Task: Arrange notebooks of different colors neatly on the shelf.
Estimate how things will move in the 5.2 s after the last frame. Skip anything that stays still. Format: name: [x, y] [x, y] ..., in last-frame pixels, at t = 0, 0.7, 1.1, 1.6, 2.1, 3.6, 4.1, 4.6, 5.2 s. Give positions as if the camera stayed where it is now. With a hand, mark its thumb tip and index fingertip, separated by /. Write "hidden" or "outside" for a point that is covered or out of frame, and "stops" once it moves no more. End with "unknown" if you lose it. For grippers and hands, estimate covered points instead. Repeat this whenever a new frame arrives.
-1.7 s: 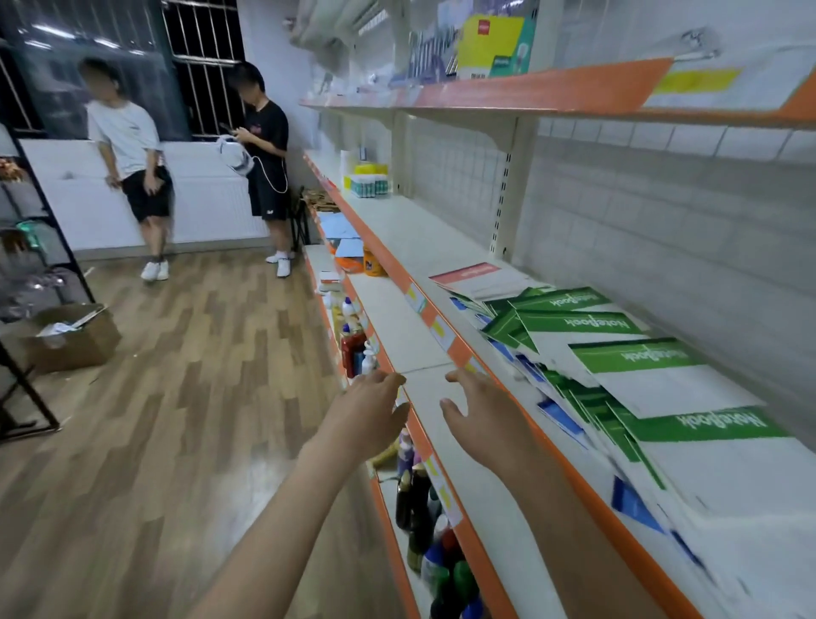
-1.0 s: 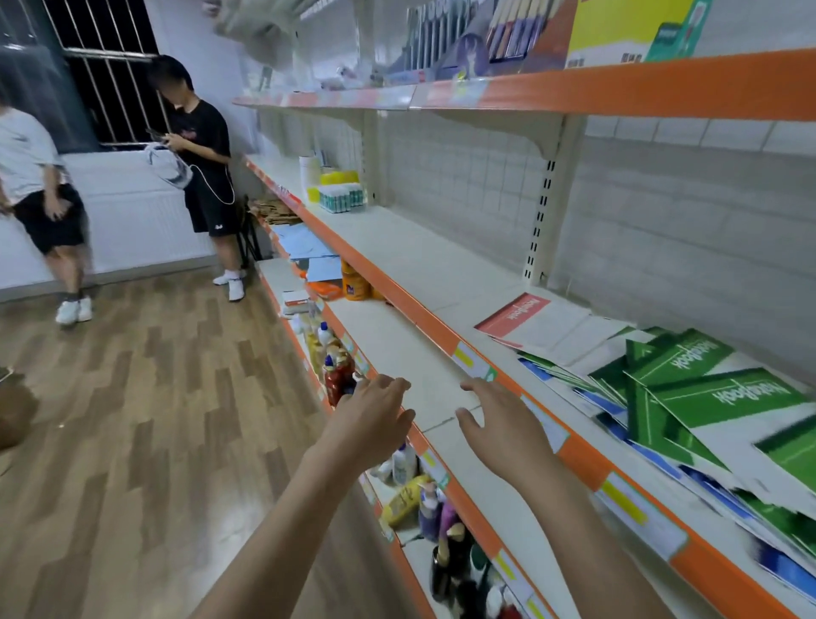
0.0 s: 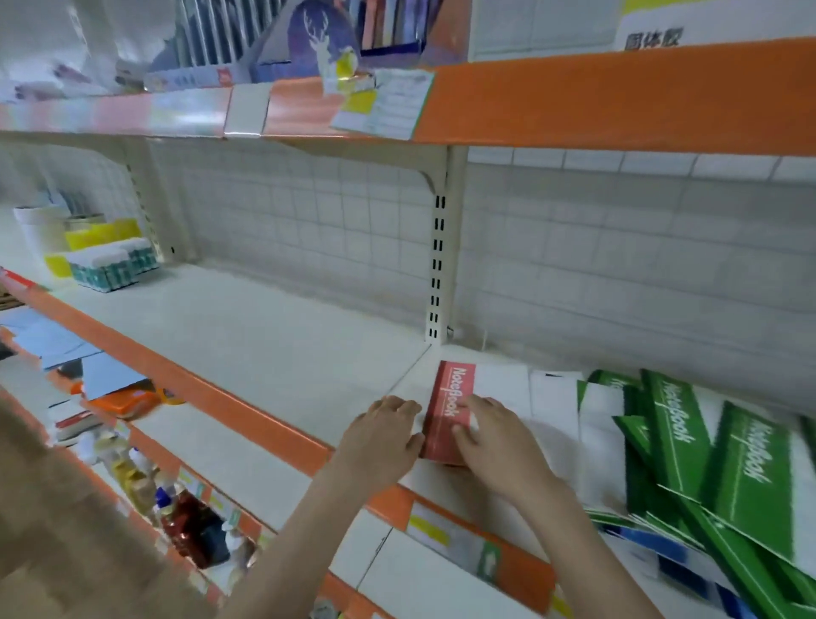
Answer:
red and white notebooks: [478, 408] [481, 419] [478, 416] [482, 422] [491, 405] [496, 398] [457, 351] [454, 349] [530, 362]
left hand: [420, 426]/[420, 400] [480, 407]/[498, 394] [472, 412]/[507, 391] [464, 401]/[472, 365] [470, 391]/[473, 359] [475, 387]/[477, 366] [412, 318]/[420, 323] [416, 313]/[427, 318] [487, 328]/[491, 323]
right hand: [456, 421]/[453, 401] [517, 405]/[523, 383] [481, 420]/[503, 392] [474, 427]/[496, 434] [413, 411]/[465, 392] [438, 393]/[481, 385] [483, 363]/[484, 370] [461, 363]/[480, 351] [558, 382]/[563, 368]

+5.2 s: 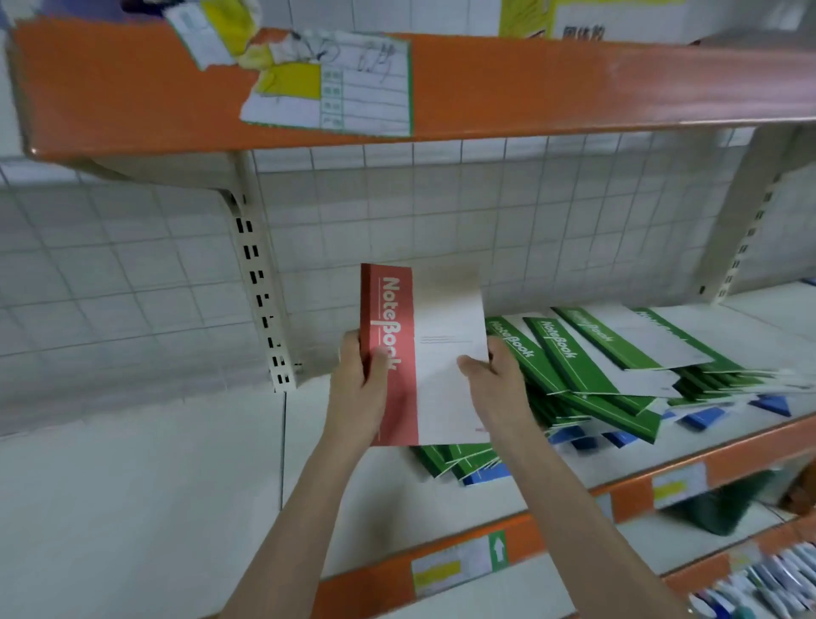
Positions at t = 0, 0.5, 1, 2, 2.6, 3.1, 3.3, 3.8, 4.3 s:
red and white notebooks: [423, 355] [685, 389] outside outside outside outside outside outside outside
left hand: [380, 342]/[379, 335] [626, 362]/[634, 357] outside outside outside outside outside outside outside
right hand: [463, 359]/[458, 345] [754, 388]/[741, 404] outside outside outside outside outside outside outside

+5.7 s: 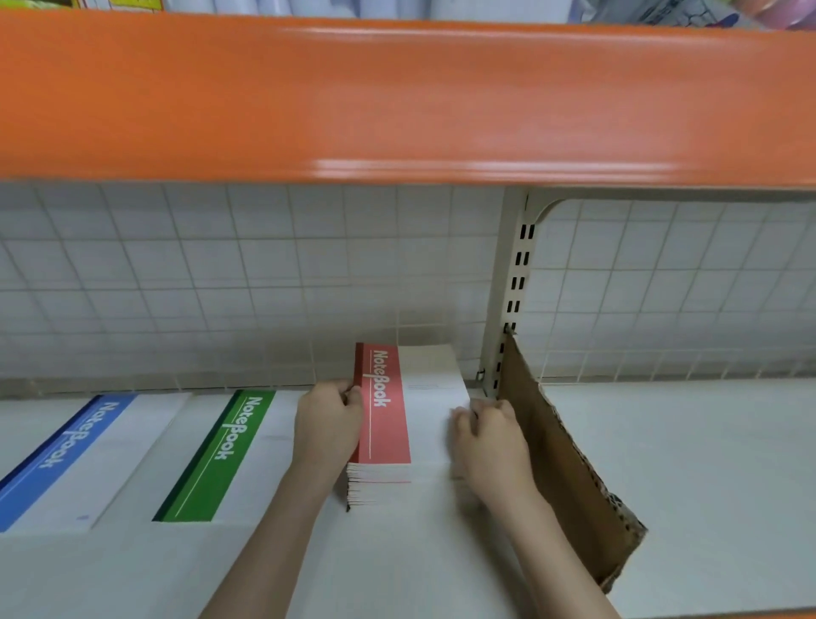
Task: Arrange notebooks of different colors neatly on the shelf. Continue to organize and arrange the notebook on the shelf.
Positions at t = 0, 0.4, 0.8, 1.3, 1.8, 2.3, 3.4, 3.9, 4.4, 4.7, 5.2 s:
left hand: [350, 382]/[362, 401] [344, 379]/[352, 411] [285, 408]/[298, 398] [44, 488]/[43, 453] outside outside outside outside outside outside outside
right hand: [463, 405]/[460, 420] [457, 401]/[474, 386] [408, 400]/[402, 361] [165, 446]/[146, 408] outside outside outside outside outside outside outside

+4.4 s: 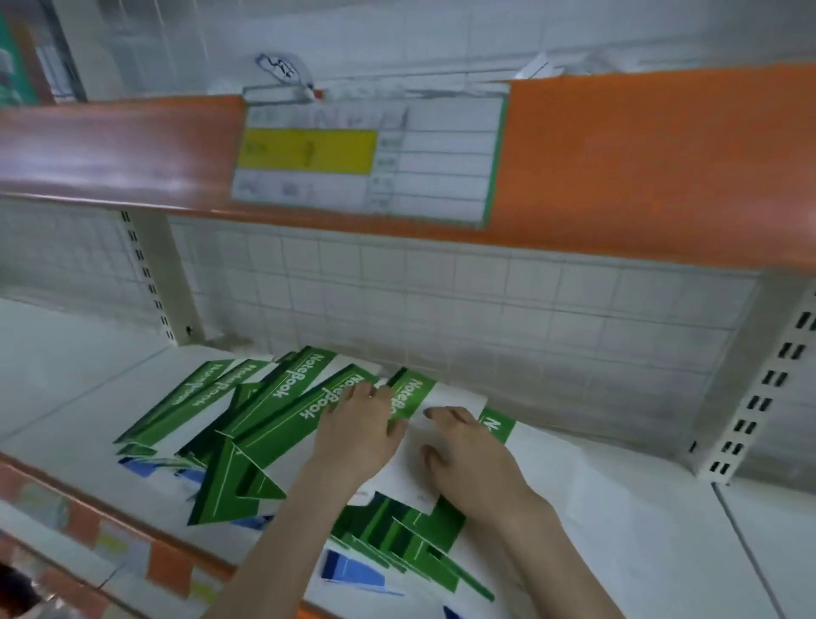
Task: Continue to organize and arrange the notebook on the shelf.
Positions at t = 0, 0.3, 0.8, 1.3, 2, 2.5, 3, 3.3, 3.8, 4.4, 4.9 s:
green and white notebooks: [421, 440] [414, 431] [419, 427] [443, 422] [432, 419] [392, 380] [388, 431] [373, 419] [384, 426] [384, 434] [376, 389]
left hand: [408, 412]/[391, 388] [415, 433]/[370, 393] [410, 430]/[381, 385] [390, 379]/[396, 395] [367, 410]/[340, 374] [351, 324]/[344, 326] [370, 410]/[365, 383] [346, 390]/[346, 385] [350, 398]/[363, 385] [367, 375]/[379, 381] [348, 357]/[353, 346]
right hand: [428, 443]/[421, 407] [413, 436]/[416, 403] [385, 456]/[405, 425] [408, 440]/[429, 388] [403, 449]/[418, 390] [349, 427]/[395, 360] [414, 427]/[398, 413] [443, 436]/[465, 428] [458, 408]/[493, 364] [376, 402]/[377, 367] [412, 389]/[411, 386]

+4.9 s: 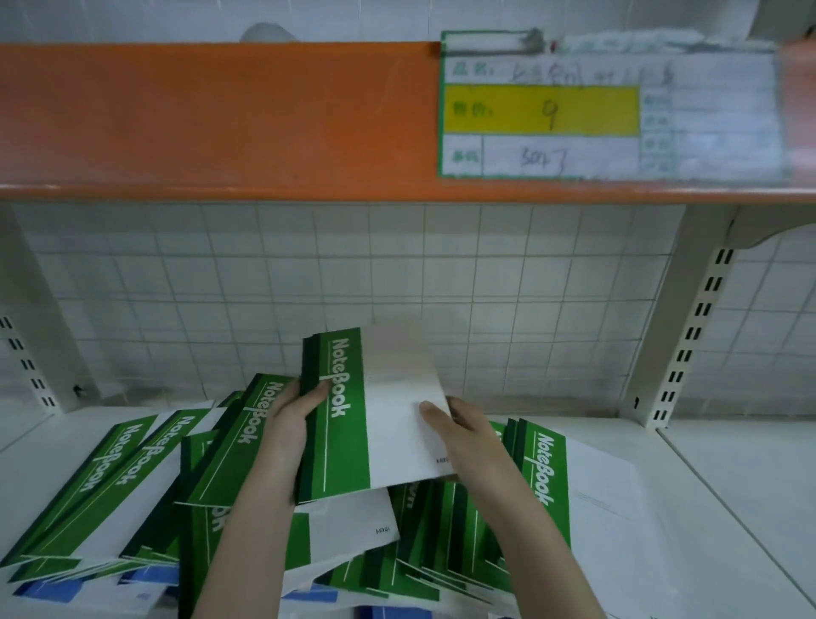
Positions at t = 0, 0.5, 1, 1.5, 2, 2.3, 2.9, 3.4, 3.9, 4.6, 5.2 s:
green and white notebooks: [374, 411] [432, 410] [471, 421] [667, 479] outside outside outside outside outside outside outside
left hand: [332, 383]/[333, 370] [407, 389]/[401, 368] [441, 391]/[443, 391] [604, 420]/[613, 431] outside outside outside outside outside outside outside
right hand: [421, 402]/[414, 400] [472, 395]/[468, 382] [523, 394]/[534, 427] [741, 465]/[732, 490] outside outside outside outside outside outside outside

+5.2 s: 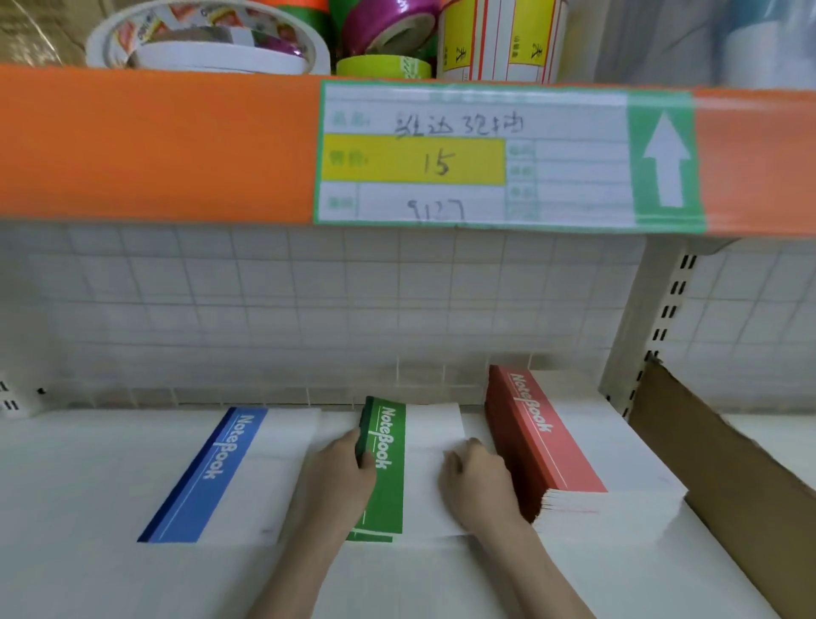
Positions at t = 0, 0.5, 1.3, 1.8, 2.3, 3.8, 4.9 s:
left hand: [365, 450]/[378, 444] [359, 454]/[361, 443] [353, 454]/[354, 442] [350, 455]/[358, 446] [353, 457]/[357, 442] outside outside
right hand: [452, 445]/[460, 460] [443, 453]/[451, 459] [391, 544]/[432, 417] [392, 541]/[436, 422] [388, 500]/[439, 421] outside outside

